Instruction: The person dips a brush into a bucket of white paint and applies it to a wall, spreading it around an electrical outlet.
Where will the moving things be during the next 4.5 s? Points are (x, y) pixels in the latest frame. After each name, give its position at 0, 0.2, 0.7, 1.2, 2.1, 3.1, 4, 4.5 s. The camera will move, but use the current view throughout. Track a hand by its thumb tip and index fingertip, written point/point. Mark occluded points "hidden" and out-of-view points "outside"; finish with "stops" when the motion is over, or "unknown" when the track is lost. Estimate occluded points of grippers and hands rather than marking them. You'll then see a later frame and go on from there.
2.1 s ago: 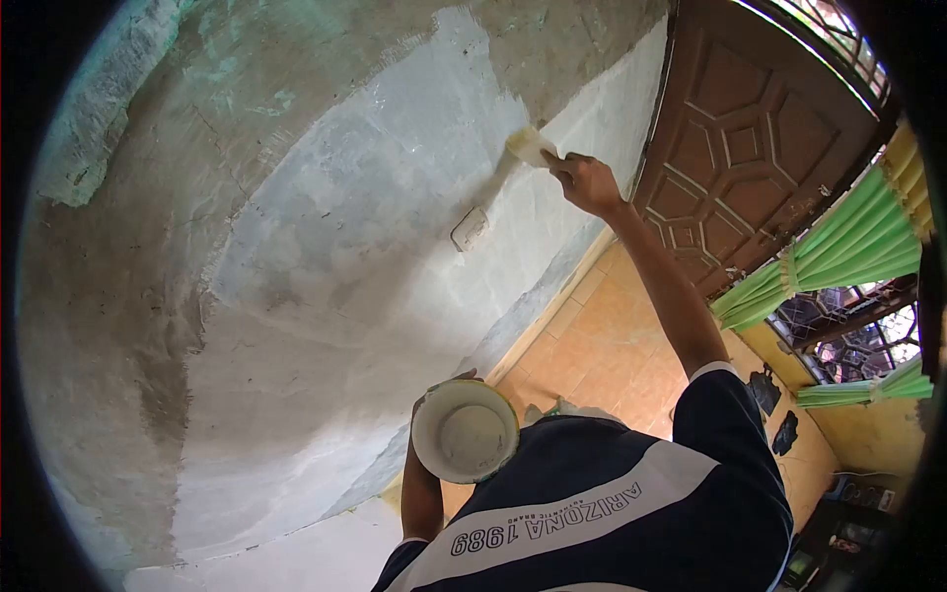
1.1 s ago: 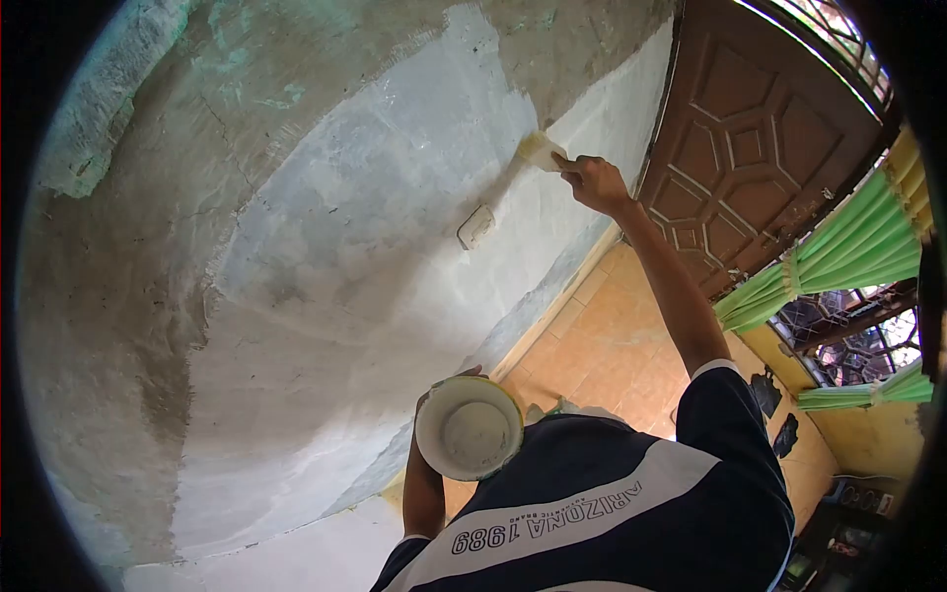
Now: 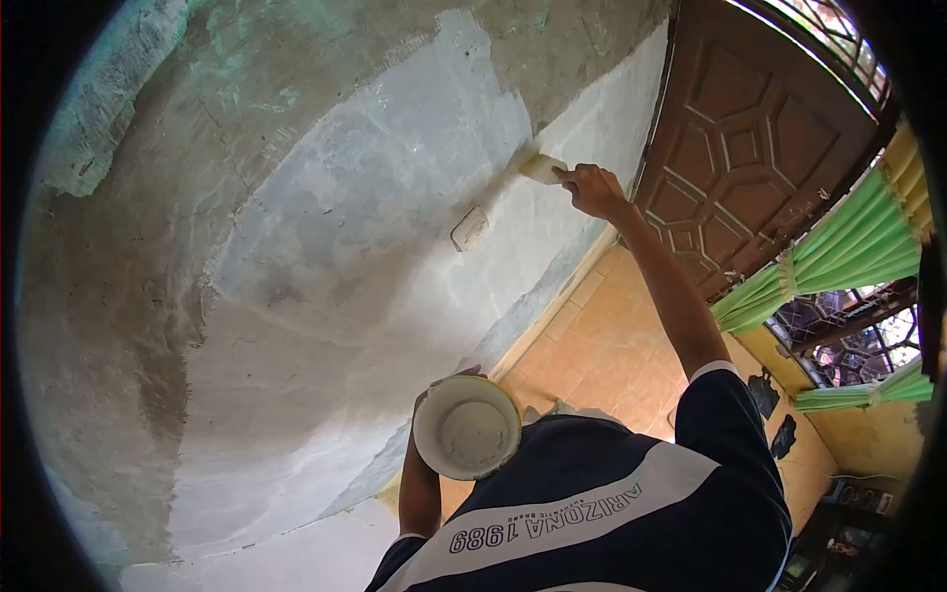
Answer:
flat paintbrush: (550, 172) (547, 145) (538, 155) (542, 118) (534, 97) (552, 151) (537, 97) (518, 24)
left hand: (461, 390)/(472, 374) (462, 390)/(473, 375) (461, 391)/(473, 374) (452, 386)/(470, 371) (448, 380)/(471, 366) (442, 387)/(463, 373) stops
right hand: (568, 182)/(555, 172) (569, 157)/(553, 148) (559, 174)/(543, 156) (566, 133)/(548, 124) (569, 111)/(541, 95) (572, 151)/(568, 149) (567, 105)/(542, 87) (553, 42)/(527, 18)

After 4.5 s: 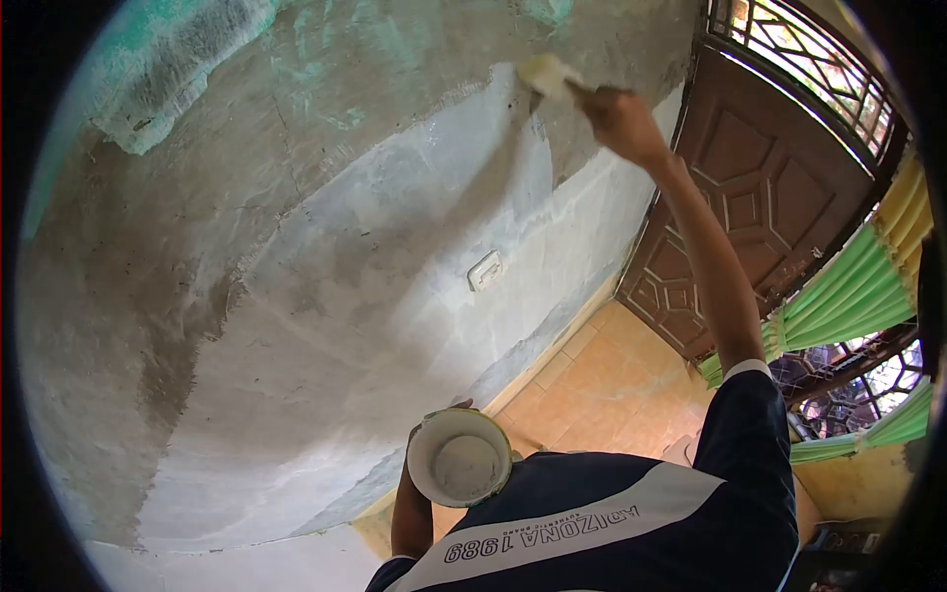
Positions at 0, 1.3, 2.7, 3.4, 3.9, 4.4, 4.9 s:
flat paintbrush: (559, 84) (561, 68) (566, 77) (575, 125) (557, 77) (567, 88) (565, 157)
right hand: (587, 106)/(568, 81) (592, 91)/(567, 71) (596, 106)/(573, 81) (594, 138)/(594, 106) (594, 103)/(570, 73) (589, 105)/(574, 87) (587, 164)/(573, 150)

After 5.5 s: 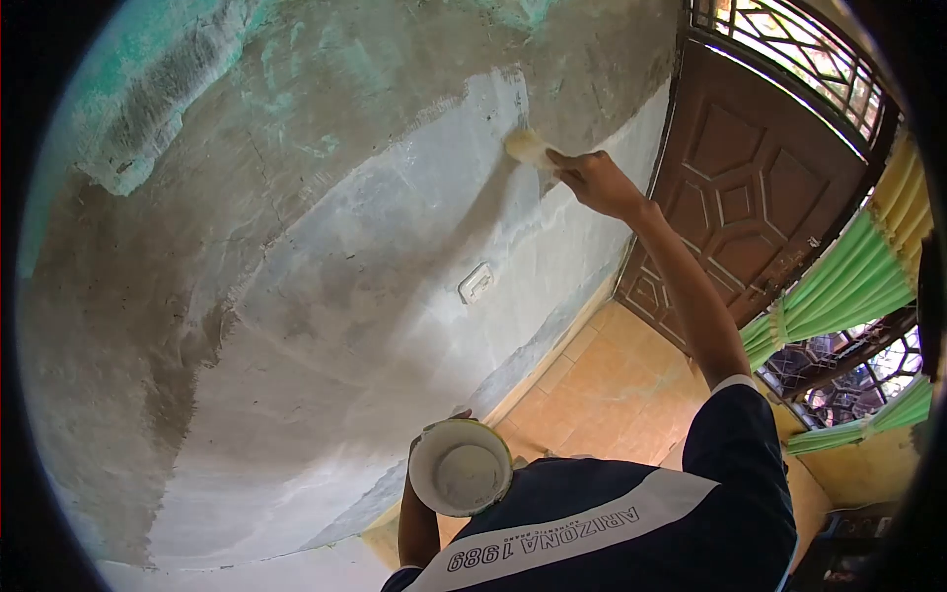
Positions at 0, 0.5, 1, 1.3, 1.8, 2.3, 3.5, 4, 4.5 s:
flat paintbrush: (540, 155) (541, 67) (548, 172) (546, 74) (548, 196) (539, 93) (556, 185) (542, 79) (546, 167)
right hand: (560, 167)/(548, 145) (563, 101)/(549, 74) (571, 184)/(556, 170) (568, 111)/(553, 90) (566, 205)/(557, 198) (560, 112)/(549, 89) (572, 188)/(558, 174) (562, 105)/(548, 81) (566, 175)/(552, 161)

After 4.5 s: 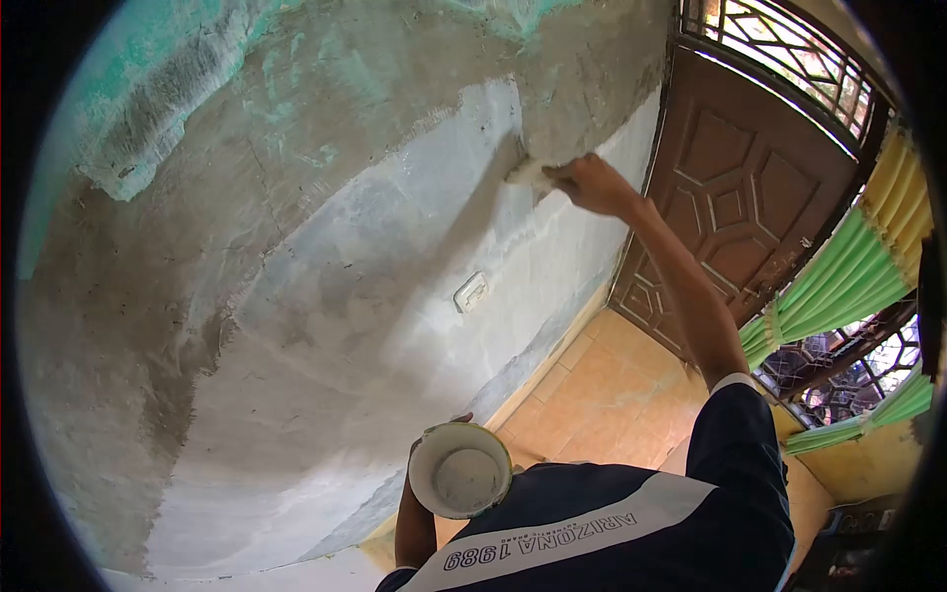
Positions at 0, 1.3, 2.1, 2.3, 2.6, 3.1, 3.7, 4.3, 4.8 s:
flat paintbrush: (539, 176) (529, 90) (535, 108) (541, 87) (536, 138) (538, 163) (538, 207) (525, 107) (548, 209)
right hand: (559, 183)/(544, 170) (551, 111)/(537, 87) (554, 118)/(540, 99) (563, 112)/(549, 91) (556, 157)/(542, 138) (560, 174)/(543, 161) (553, 219)/(544, 204) (546, 132)/(537, 109) (560, 220)/(549, 208)

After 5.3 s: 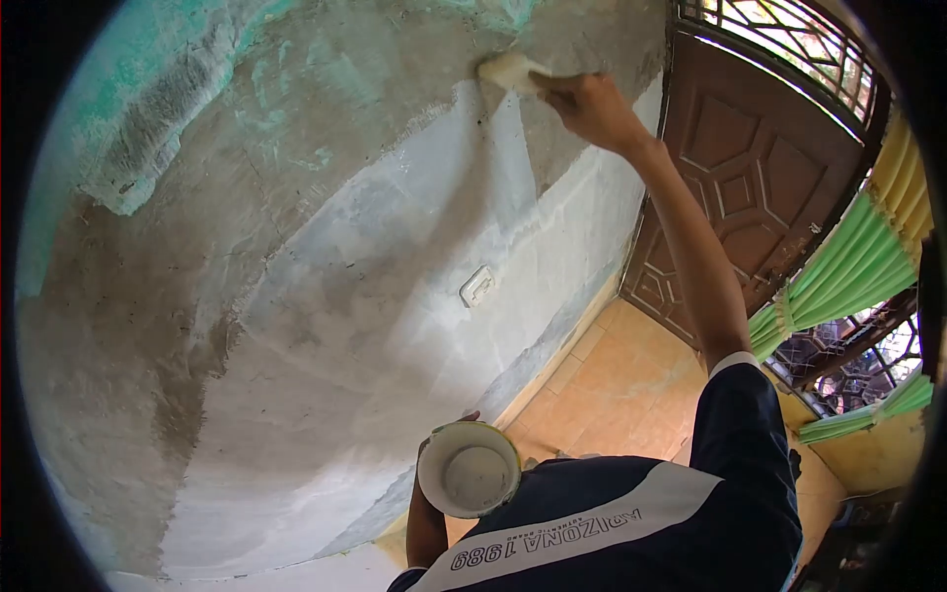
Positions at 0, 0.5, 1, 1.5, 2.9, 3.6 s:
flat paintbrush: (524, 75) (537, 201) (554, 258) (551, 165) (543, 322) (492, 438)
right hand: (546, 99)/(533, 78) (548, 223)/(540, 202) (562, 269)/(553, 257) (569, 175)/(556, 163) (552, 334)/(554, 309) (516, 446)/(500, 418)

